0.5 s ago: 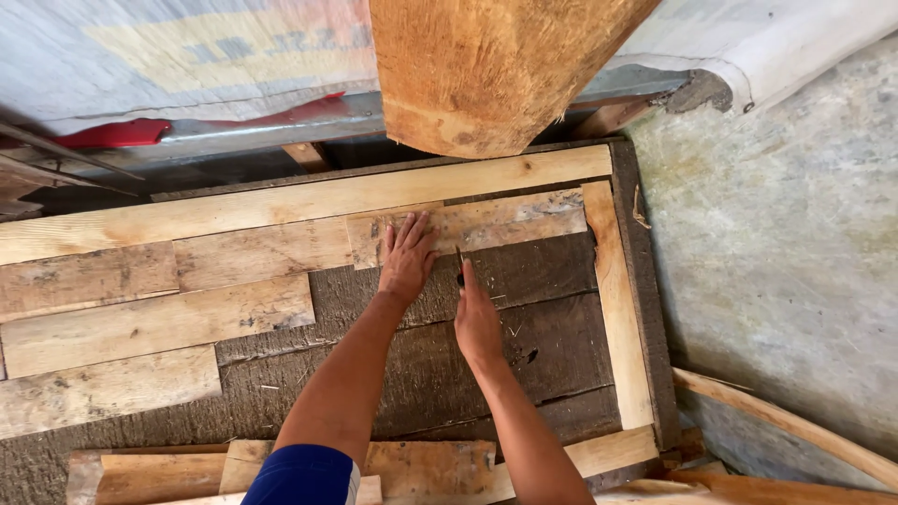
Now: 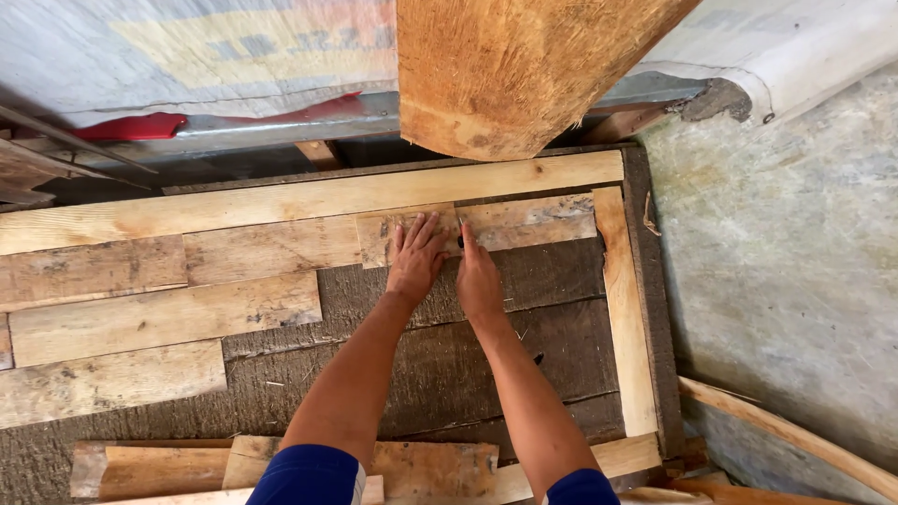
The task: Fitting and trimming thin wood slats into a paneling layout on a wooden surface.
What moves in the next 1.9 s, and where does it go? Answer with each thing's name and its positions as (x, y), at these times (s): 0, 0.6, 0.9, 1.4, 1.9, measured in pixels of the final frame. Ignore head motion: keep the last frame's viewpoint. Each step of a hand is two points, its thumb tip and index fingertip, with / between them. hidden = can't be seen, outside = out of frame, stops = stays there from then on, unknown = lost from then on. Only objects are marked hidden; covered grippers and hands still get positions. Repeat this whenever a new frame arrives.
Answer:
small black-handled knife: (460, 236) (460, 240) (467, 255) (471, 288) (464, 235)
right hand: (465, 256)/(469, 222) (466, 268)/(470, 231) (469, 280)/(474, 241) (473, 314)/(480, 278) (468, 257)/(474, 223)

